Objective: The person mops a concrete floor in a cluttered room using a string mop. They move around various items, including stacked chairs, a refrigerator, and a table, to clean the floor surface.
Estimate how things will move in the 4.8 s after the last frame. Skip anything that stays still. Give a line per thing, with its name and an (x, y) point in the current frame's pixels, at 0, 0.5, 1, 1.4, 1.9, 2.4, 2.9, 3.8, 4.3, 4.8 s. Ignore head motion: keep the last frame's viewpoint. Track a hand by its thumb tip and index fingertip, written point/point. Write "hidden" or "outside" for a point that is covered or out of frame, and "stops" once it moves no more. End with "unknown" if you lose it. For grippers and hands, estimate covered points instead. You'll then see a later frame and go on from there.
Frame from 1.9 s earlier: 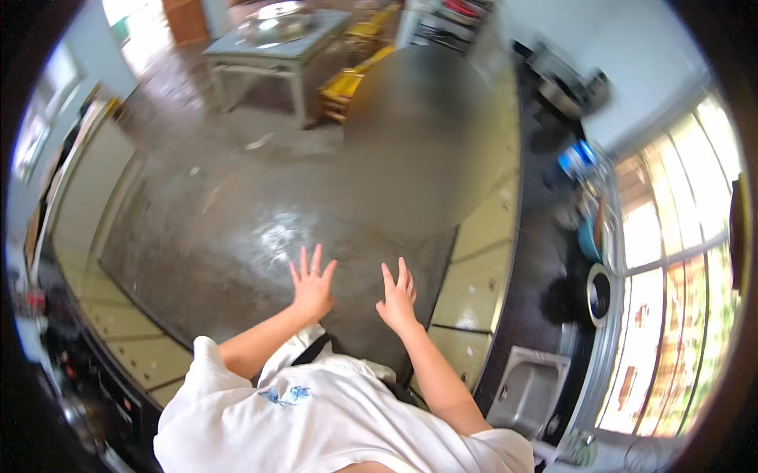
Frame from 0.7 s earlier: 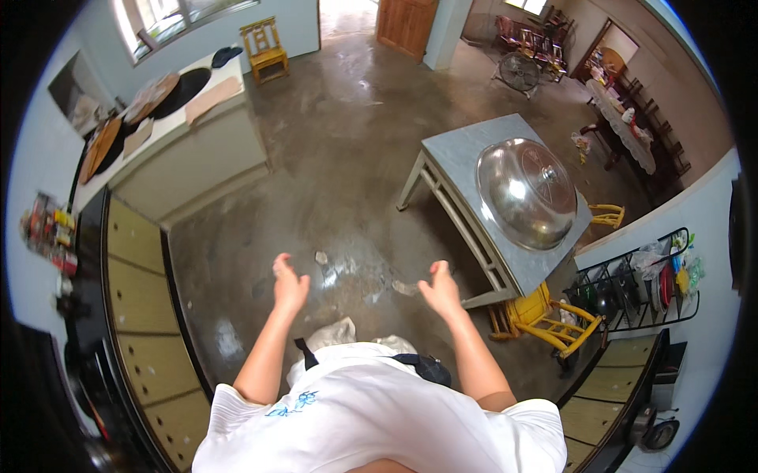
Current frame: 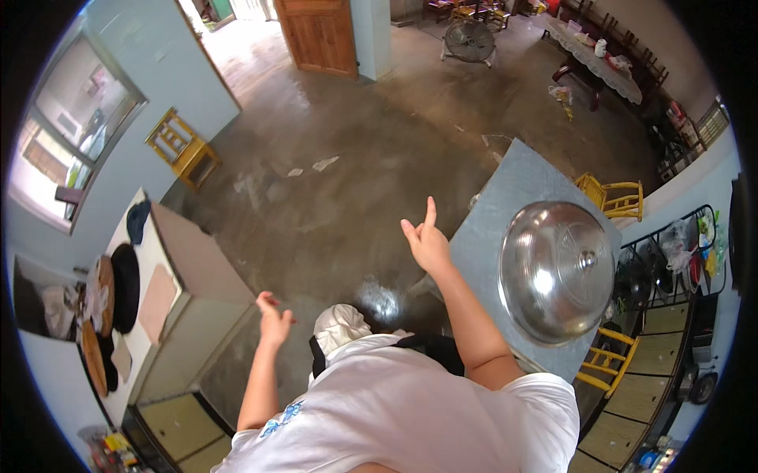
left hand: (285, 313)/(268, 294) (372, 115)/(385, 109) (406, 72)/(407, 61) (462, 45)/(471, 41) (508, 31)/(502, 28) (515, 19)/(511, 14) (538, 15)/(537, 12) (532, 1)/outside outside outside
right hand: (405, 224)/(438, 201) (456, 151)/(452, 135) (468, 69)/(473, 64) (504, 52)/(505, 46) (534, 37)/(541, 39) (541, 27)/(546, 28) (558, 28)/(561, 27) (549, 12)/(551, 11) outside outside

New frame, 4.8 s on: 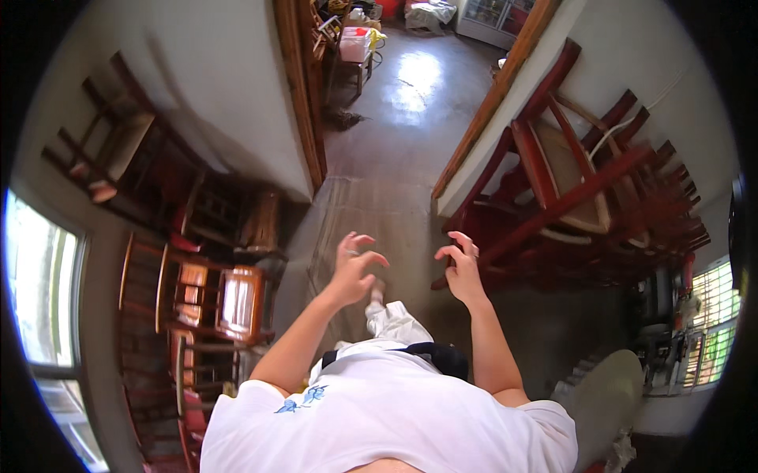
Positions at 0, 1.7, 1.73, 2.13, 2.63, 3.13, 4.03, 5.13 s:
string mop with wooden handle: (330, 85) (338, 45) (337, 45) (345, 53) (359, 70) (391, 64) (429, 39) (426, 24)
left hand: (370, 277)/(383, 265) (358, 22)/(353, 16) (356, 23)/(350, 17) (352, 31)/(343, 32) (362, 45)/(364, 49) (401, 43)/(401, 44) (439, 27)/(439, 28) (431, 11)/(432, 11)
right hand: (457, 269)/(444, 257) (381, 12)/(375, 8) (378, 12)/(372, 8) (348, 15)/(346, 16) (381, 23)/(380, 26) (420, 19)/(420, 21) (454, 7)/(454, 9) outside

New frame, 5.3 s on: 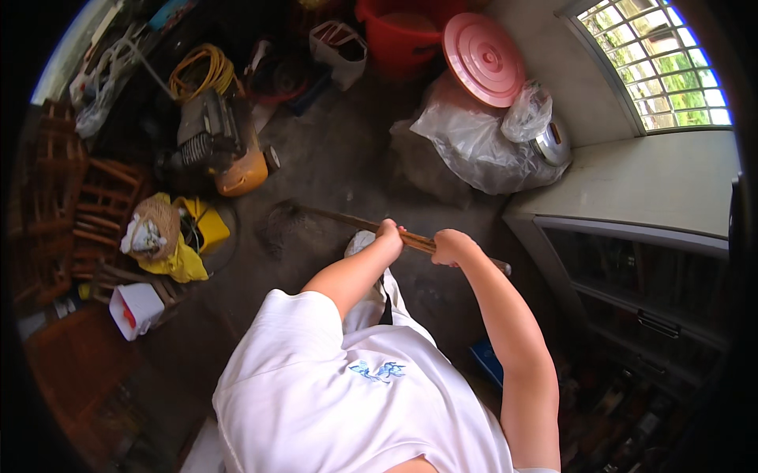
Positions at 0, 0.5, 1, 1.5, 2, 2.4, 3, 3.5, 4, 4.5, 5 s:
string mop with wooden handle: (367, 225) (425, 155) (436, 146) (413, 173) (354, 253) (351, 259) (380, 143) (448, 124) (426, 164) (389, 256) (410, 274)
left hand: (391, 224)/(391, 226) (443, 170)/(444, 174) (453, 174)/(449, 176) (443, 186)/(441, 187) (377, 241)/(376, 242) (365, 241)/(364, 243) (405, 141)/(404, 142) (465, 140)/(463, 141) (433, 188)/(432, 189) (394, 277)/(393, 277) (411, 286)/(403, 289)
right hand: (439, 260)/(445, 259) (479, 210)/(484, 214) (472, 215)/(474, 217) (490, 231)/(486, 228) (432, 269)/(428, 265) (416, 248)/(413, 245) (457, 133)/(457, 134) (505, 160)/(505, 157) (449, 227)/(452, 226) (384, 343)/(387, 339) (409, 351)/(410, 347)

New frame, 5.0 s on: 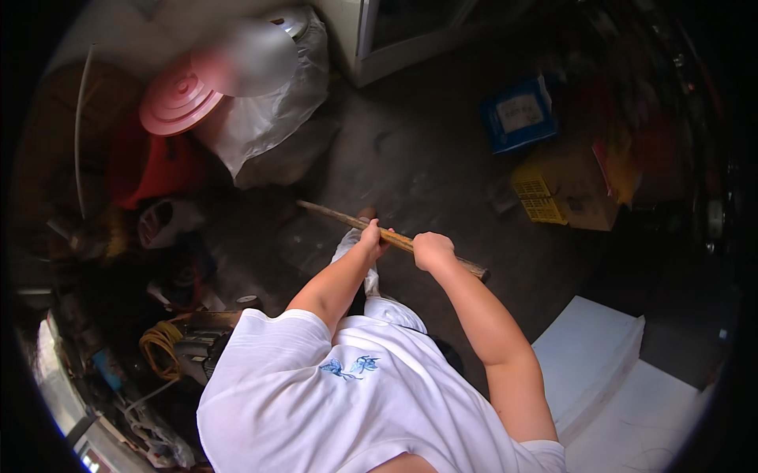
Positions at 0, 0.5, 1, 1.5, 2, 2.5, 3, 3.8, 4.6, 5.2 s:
string mop with wooden handle: (355, 222) (374, 193) (400, 180) (451, 141) (468, 130) (457, 179) (449, 270) (428, 183) (442, 64) (488, 62)
left hand: (377, 218)/(381, 225) (394, 195)/(397, 202) (416, 185)/(415, 189) (467, 157)/(466, 160) (475, 156)/(469, 158) (454, 207)/(448, 205) (433, 306)/(426, 301) (421, 213)/(413, 209) (431, 81)/(427, 79) (476, 86)/(474, 84)
right hand: (426, 256)/(424, 251) (445, 211)/(446, 208) (474, 203)/(473, 198) (513, 185)/(508, 179) (500, 181)/(501, 180) (461, 242)/(465, 246) (414, 345)/(416, 346) (407, 236)/(408, 242) (427, 74)/(419, 79) (468, 68)/(466, 74)

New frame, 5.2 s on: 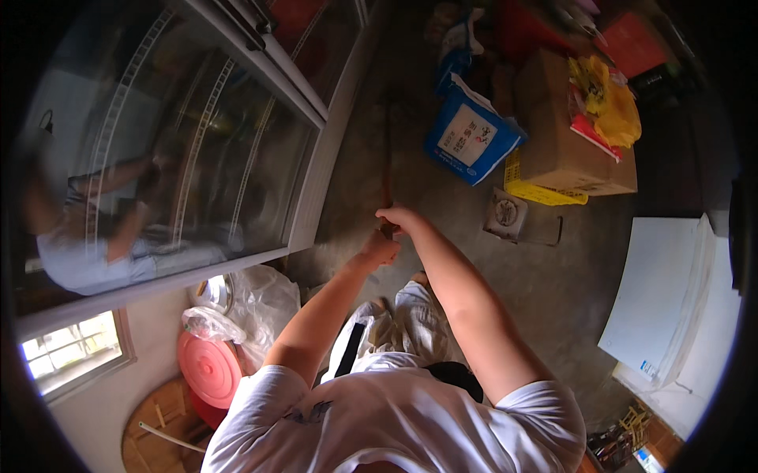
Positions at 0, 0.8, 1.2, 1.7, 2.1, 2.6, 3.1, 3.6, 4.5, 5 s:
string mop with wooden handle: (387, 177) (399, 54) (408, 24) outside (417, 19) (412, 84) (426, 200) (434, 299) (519, 343) (525, 376)
left hand: (398, 246)/(396, 240) (407, 94)/(398, 89) (411, 55)/(404, 49) (437, 13)/(429, 12) (419, 45)/(412, 40) (414, 141)/(408, 129) (417, 210)/(405, 222) (431, 295)/(429, 295) (515, 355)/(512, 355) (523, 375)/(520, 375)
right hand: (374, 211)/(379, 216) (388, 82)/(401, 72) (396, 45)/(409, 40) (417, 14)/(426, 11) (404, 45)/(415, 39) (399, 116)/(413, 106) (409, 255)/(425, 232) (440, 368)/(448, 354) (534, 412)/(538, 406) (550, 430)/(550, 427)

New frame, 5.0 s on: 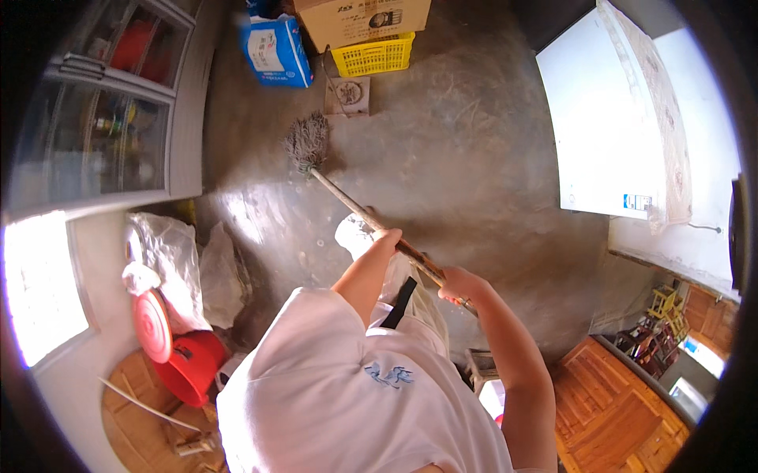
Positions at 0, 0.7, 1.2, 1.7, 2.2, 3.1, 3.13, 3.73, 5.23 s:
string mop with wooden handle: (370, 220) (429, 198) (479, 141) (531, 148) (564, 140) (474, 179) (466, 186) (441, 267) (572, 110)
left hand: (398, 234)/(396, 235) (452, 198)/(455, 201) (497, 150)/(501, 155) (546, 160)/(540, 169) (576, 157)/(562, 160) (497, 167)/(489, 177) (490, 169)/(483, 180) (454, 240)/(458, 239) (586, 129)/(582, 133)
right hand: (444, 296)/(446, 290) (504, 231)/(502, 220) (553, 172)/(551, 166) (594, 191)/(591, 186) (609, 189)/(607, 186) (560, 195)/(548, 187) (553, 198)/(542, 191) (514, 235)/(505, 232) (640, 167)/(640, 167)

